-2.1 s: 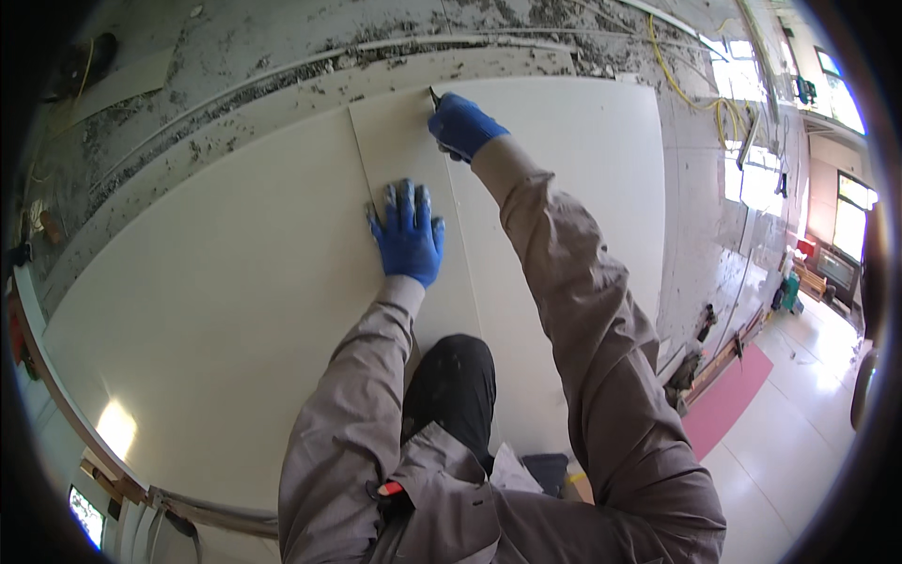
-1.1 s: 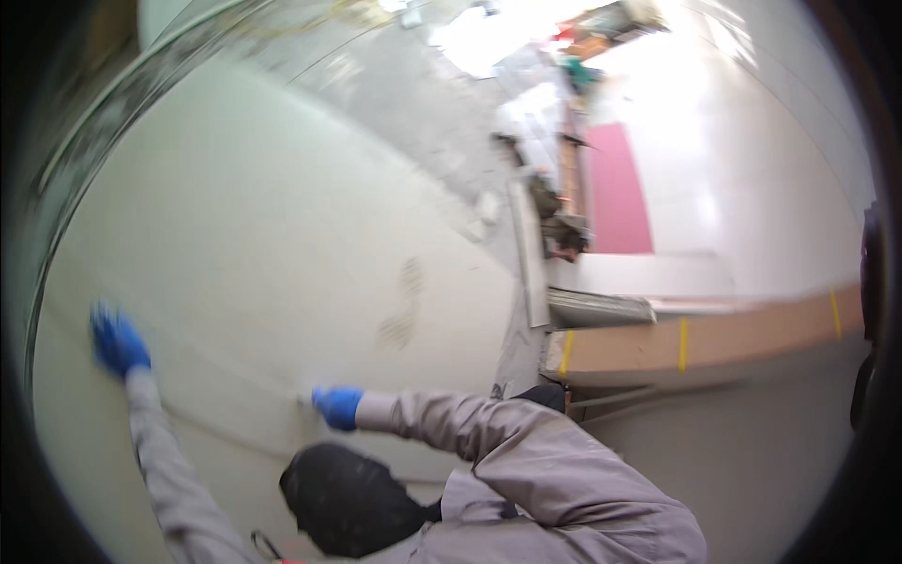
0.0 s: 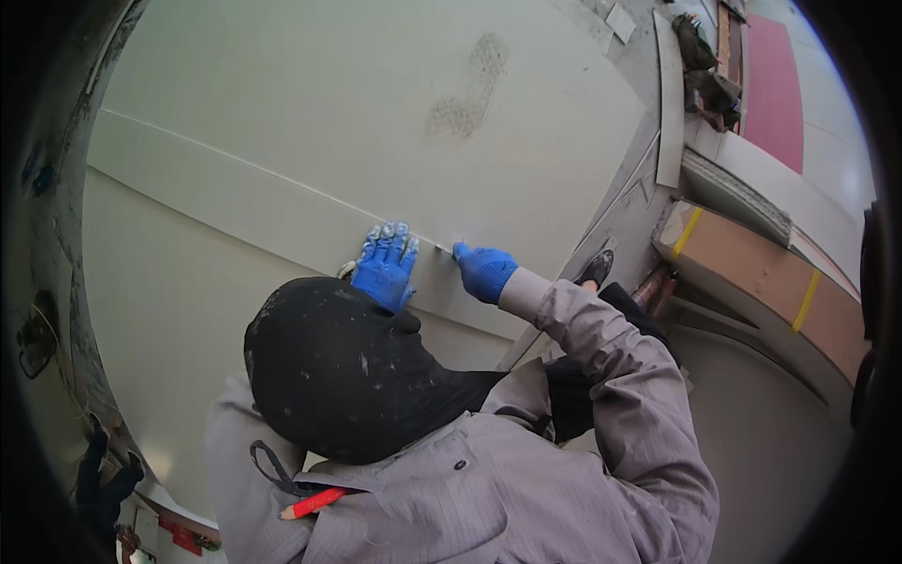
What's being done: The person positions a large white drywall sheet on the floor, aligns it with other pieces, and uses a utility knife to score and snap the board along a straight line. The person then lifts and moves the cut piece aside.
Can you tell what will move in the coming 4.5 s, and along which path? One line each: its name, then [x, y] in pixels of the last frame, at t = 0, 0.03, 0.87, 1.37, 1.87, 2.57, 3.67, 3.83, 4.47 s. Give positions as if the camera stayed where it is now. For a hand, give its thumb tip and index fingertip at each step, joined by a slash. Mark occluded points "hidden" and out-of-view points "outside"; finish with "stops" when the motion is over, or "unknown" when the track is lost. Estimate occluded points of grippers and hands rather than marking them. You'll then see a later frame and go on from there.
utility knife: [448, 251] [447, 246] [519, 298] [534, 307] [550, 319] [551, 252] [748, 298] [738, 357] [701, 436]
narrow white board strip: [289, 223] [289, 223] [289, 223] [289, 223] [289, 223] [315, 158] [676, 256] [671, 279] [742, 457]
left hand: [409, 287]/[412, 239] [412, 293]/[417, 246] [405, 297]/[417, 267] [398, 307]/[411, 266] [405, 304]/[402, 271] [295, 171]/[288, 164] [686, 337]/[685, 324] [670, 395]/[672, 378] [748, 435]/[746, 427]
right hand: [464, 264]/[463, 256] [465, 266]/[465, 258] [533, 312]/[530, 300] [551, 322]/[549, 312] [539, 320]/[543, 314] [548, 258]/[549, 259] [746, 323]/[743, 295] [734, 378]/[734, 358] [704, 435]/[700, 433]

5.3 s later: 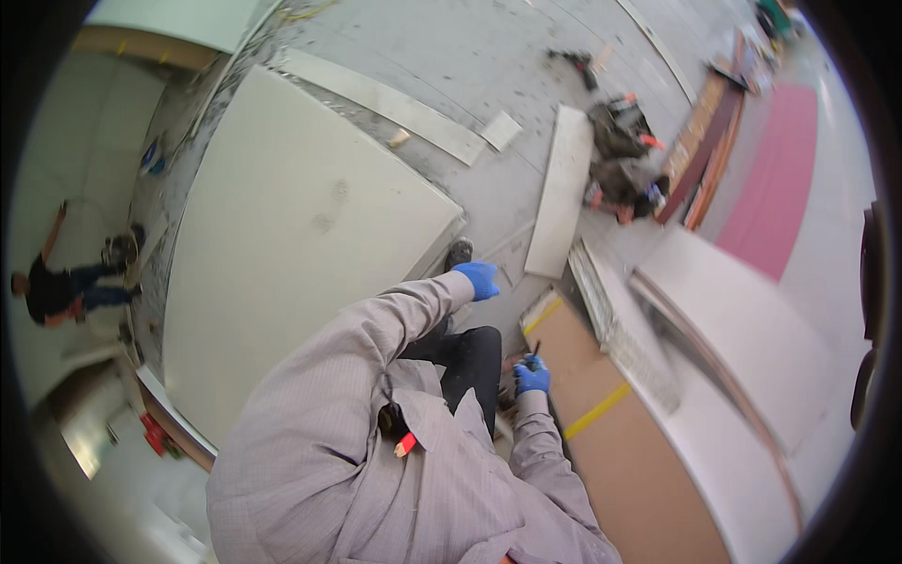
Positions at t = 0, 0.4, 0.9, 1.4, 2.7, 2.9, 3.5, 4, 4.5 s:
utility knife: [533, 358] [599, 222] [482, 110] [426, 173] [389, 163] [376, 159] [336, 87] [478, 160] outside
large white drywall sheet: [254, 282] [254, 282] [254, 282] [283, 285] [195, 277] [198, 251] [209, 303] [199, 218] outside
white drywall piece with shoe print: [317, 190] [317, 190] [317, 190] [330, 173] [302, 172] [296, 170] [270, 138] [343, 148] [389, 31]
left hand: [498, 293]/[491, 281] [469, 210]/[469, 220] [438, 236]/[441, 243] [430, 244]/[435, 248] [406, 290]/[405, 285] [390, 300]/[388, 294] [363, 225]/[365, 221] [476, 304]/[477, 298] [540, 89]/[547, 87]
right hand: [516, 365]/[521, 360] [582, 229]/[583, 224] [490, 139]/[486, 135] [440, 189]/[439, 186] [386, 184]/[387, 182] [375, 184]/[371, 182] [343, 111]/[336, 109] [480, 181]/[476, 178] outside

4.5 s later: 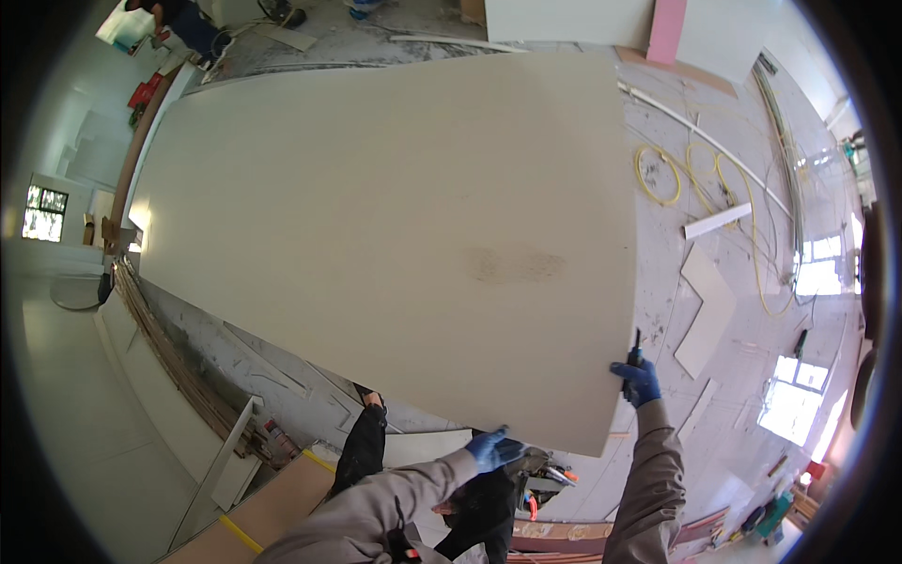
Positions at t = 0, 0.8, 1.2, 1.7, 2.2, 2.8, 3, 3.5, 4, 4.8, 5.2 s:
utility knife: [634, 354] [622, 361] [612, 360] [634, 370] [640, 392] [613, 377] [611, 374] [606, 387] [578, 399] [815, 324] [845, 246]
large white drywall sheet: [310, 204] [386, 226] [388, 225] [375, 249] [349, 250] [324, 233] [340, 232] [333, 225] [283, 202] stops
white drywall piece with shoe print: [528, 233] [543, 277] [534, 281] [546, 295] [543, 297] [524, 275] [540, 265] [533, 274] [534, 264] [663, 261] [669, 234]
left hand: [504, 427]/[513, 430] [442, 304]/[430, 261] [449, 301]/[432, 258] [376, 365]/[372, 379] [350, 397]/[376, 393] [350, 377]/[369, 382] [371, 375]/[372, 383] [420, 327]/[424, 283] [449, 428]/[441, 406] [489, 383]/[467, 332] [698, 181]/[696, 149]
right hand: [614, 368]/[613, 359] [611, 359]/[609, 364] [603, 359]/[601, 360] [624, 368]/[622, 367] [631, 395]/[628, 394] [595, 380]/[596, 380] [593, 375]/[595, 373] [586, 392]/[592, 386] [556, 406]/[560, 408] [812, 347]/[818, 344] [850, 262]/[849, 254]

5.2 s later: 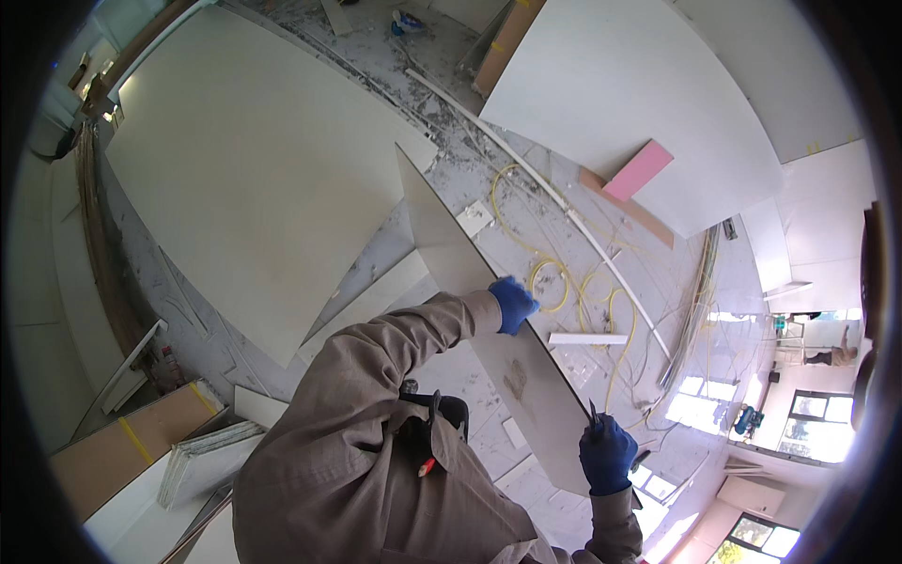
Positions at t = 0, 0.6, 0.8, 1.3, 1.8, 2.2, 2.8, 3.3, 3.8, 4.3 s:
utility knife: [595, 420] [683, 345] [644, 346] [348, 501] [132, 435] [88, 454] [117, 539] outside [314, 328] [347, 370]
white drywall piece with shoe print: [500, 345] [558, 346] [550, 340] [374, 369] [248, 356] [172, 359] [151, 423] [164, 488] stops
left hand: [517, 331]/[529, 312] [565, 344]/[563, 326] [533, 354]/[524, 343] [336, 436]/[323, 430] [181, 432]/[168, 427] [179, 432]/[143, 443] [173, 450]/[137, 457] [181, 452]/[167, 450] [218, 481]/[211, 477] [209, 426]/[205, 418]
right hand: [594, 431]/[596, 426] [689, 354]/[683, 334] [659, 344]/[649, 342] [358, 497]/[333, 507] [150, 438]/[140, 431] [93, 450]/[86, 444] [114, 532]/[113, 528] outside [312, 347]/[317, 336] [340, 387]/[348, 379]

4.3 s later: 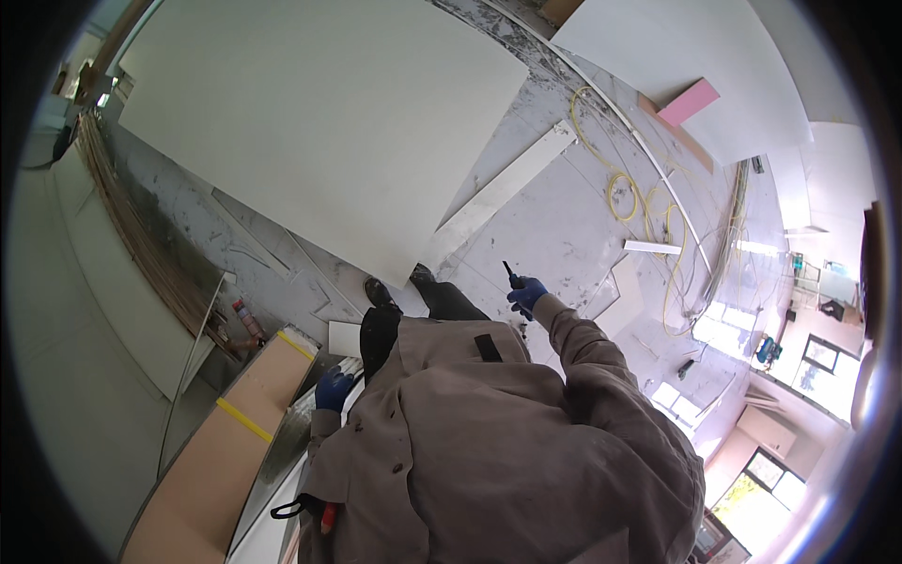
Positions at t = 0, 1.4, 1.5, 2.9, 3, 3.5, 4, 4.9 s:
utility knife: [514, 279] [384, 275] [387, 278] [481, 336] [469, 350] [423, 368] [419, 373] [474, 375]
left hand: [351, 377]/[343, 369] [399, 293]/[406, 285] [402, 295]/[409, 286] [472, 359]/[477, 357] [451, 376]/[464, 374] [406, 391]/[422, 392] [401, 394]/[415, 401] [464, 391]/[471, 391]
right hand: [510, 297]/[514, 289] [394, 317]/[397, 294] [397, 319]/[399, 297] [491, 504]/[529, 473] [456, 491]/[470, 453] [354, 457]/[342, 428] [339, 465]/[319, 426] [507, 411]/[510, 393]

